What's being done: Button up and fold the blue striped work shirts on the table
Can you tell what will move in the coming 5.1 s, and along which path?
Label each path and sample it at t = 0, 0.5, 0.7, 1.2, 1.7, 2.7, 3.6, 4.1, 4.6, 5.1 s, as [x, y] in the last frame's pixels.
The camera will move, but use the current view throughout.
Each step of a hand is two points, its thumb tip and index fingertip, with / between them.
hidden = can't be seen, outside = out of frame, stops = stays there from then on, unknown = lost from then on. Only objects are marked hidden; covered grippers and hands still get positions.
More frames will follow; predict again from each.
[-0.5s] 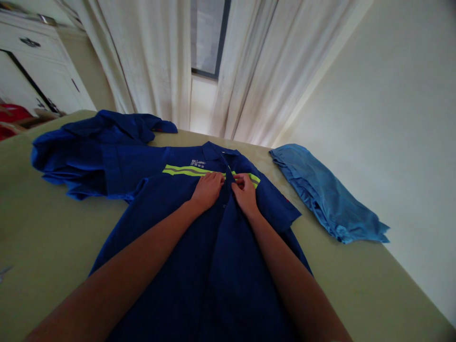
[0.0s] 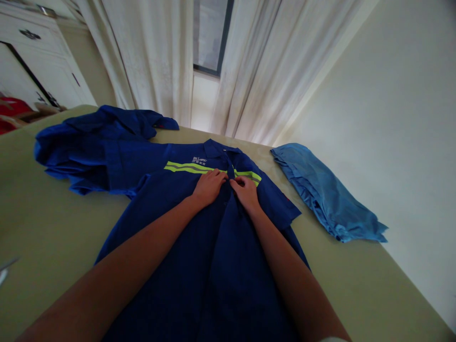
left hand: [223, 181]/[226, 179] [221, 181]/[224, 179] [222, 181]/[224, 180] [222, 183]/[226, 179] [222, 181]/[227, 176] [221, 176]/[222, 173] [223, 174]/[223, 176] [223, 175]/[223, 176] [222, 173]/[224, 176] [219, 200]/[223, 198]
right hand: [230, 180]/[231, 182] [228, 183]/[227, 182] [229, 183]/[227, 181] [230, 183]/[227, 181] [229, 180]/[225, 181] [228, 181]/[224, 179] [226, 181]/[226, 179] [225, 181]/[226, 179] [223, 204]/[230, 202] [233, 194]/[231, 196]

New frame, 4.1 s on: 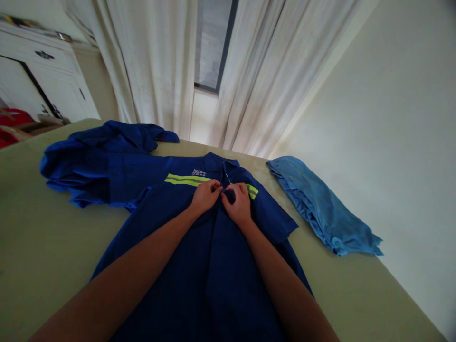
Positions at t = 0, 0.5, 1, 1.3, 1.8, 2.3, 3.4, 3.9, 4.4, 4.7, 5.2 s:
left hand: [221, 188]/[221, 188] [220, 185]/[222, 188] [217, 212]/[221, 210] [220, 209]/[221, 212] [221, 211]/[223, 210] [222, 209]/[223, 210] [221, 209]/[223, 210] [220, 207]/[222, 207] [222, 206]/[221, 204] [220, 207]/[222, 205] [222, 208]/[223, 208]
right hand: [223, 193]/[224, 191] [221, 217]/[227, 214] [231, 206]/[229, 209] [227, 212]/[225, 210] [228, 209]/[228, 208] [227, 210]/[227, 210] [229, 208]/[226, 213] [225, 209]/[224, 210] [224, 211]/[224, 211] [224, 210]/[225, 210] [227, 208]/[226, 210]

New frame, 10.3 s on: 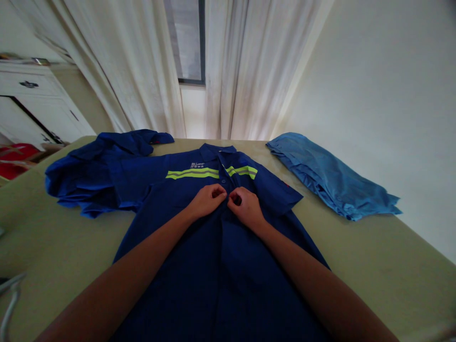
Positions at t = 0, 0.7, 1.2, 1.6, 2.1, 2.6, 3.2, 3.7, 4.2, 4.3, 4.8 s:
dark blue work shirt with neon stripes: [222, 220] [222, 219] [221, 219] [219, 219] [218, 216] [218, 213] [218, 210] stops
left hand: [227, 196]/[226, 197] [226, 195]/[224, 190] [227, 193]/[222, 188] [226, 194]/[221, 188] [218, 193]/[226, 191] [222, 185]/[226, 180] [217, 213]/[224, 203] [220, 220]/[227, 212] [220, 212]/[223, 209] stops
right hand: [230, 200]/[231, 201] [230, 199]/[229, 200] [227, 197]/[228, 196] [226, 200]/[226, 199] [229, 200]/[226, 196] [213, 222]/[220, 218] [225, 220]/[226, 213] [230, 217]/[225, 209] [234, 214]/[229, 211] [232, 212]/[229, 210] [231, 208]/[231, 209]

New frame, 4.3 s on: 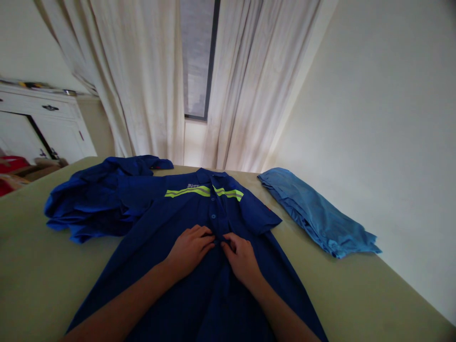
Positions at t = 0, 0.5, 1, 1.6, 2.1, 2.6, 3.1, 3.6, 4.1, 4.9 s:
left hand: [212, 243]/[215, 241] [214, 240]/[215, 242] [215, 246]/[216, 248] [214, 237]/[216, 239] [217, 239]/[216, 239] [218, 236]/[217, 234] [218, 237]/[215, 232] [218, 236]/[215, 230] [218, 238]/[215, 232] [213, 233]/[216, 221]

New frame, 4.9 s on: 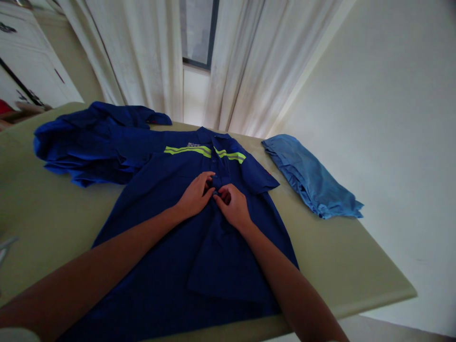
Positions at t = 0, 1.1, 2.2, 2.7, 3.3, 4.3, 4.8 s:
left hand: [213, 189]/[216, 179] [211, 216]/[211, 216] [215, 210]/[216, 214] [212, 209]/[215, 211] [213, 211]/[216, 213] [210, 209]/[213, 211] [212, 208]/[214, 210]
right hand: [215, 197]/[218, 195] [223, 212]/[222, 197] [219, 212]/[216, 203] [219, 210]/[220, 211] [219, 213]/[215, 212] stops

